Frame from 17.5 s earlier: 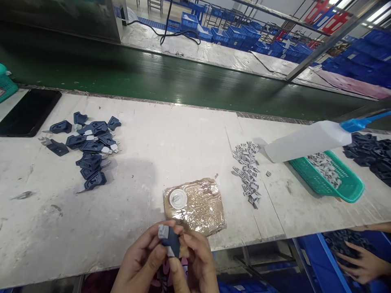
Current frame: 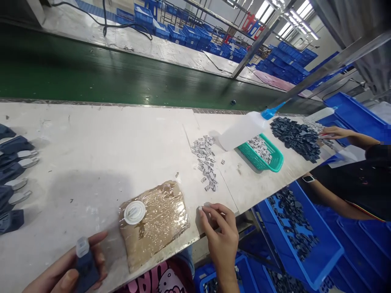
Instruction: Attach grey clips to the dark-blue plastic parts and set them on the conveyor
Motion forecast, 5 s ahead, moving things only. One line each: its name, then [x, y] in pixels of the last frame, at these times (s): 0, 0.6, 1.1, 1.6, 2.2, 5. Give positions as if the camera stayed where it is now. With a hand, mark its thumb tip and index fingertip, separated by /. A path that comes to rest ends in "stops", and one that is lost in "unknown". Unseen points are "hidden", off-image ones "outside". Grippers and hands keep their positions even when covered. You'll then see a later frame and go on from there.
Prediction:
dark-blue plastic part with grey tip: hidden hidden [118, 261] [106, 265] [105, 292] hidden
small grey clip: [200, 208] [149, 215] [145, 246] [113, 266] [116, 288] hidden
right hand: [204, 214]/[203, 210] [158, 216]/[153, 215] [151, 242]/[147, 242] [122, 263]/[116, 272] [122, 287]/[120, 291] [173, 211]/[169, 213]

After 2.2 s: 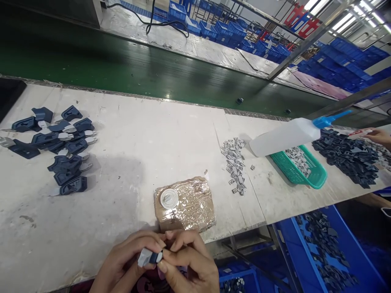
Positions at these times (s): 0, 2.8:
left hand: [152, 254]/[155, 251] [129, 190]/[144, 164]
right hand: [163, 258]/[163, 260] [224, 202]/[222, 203]

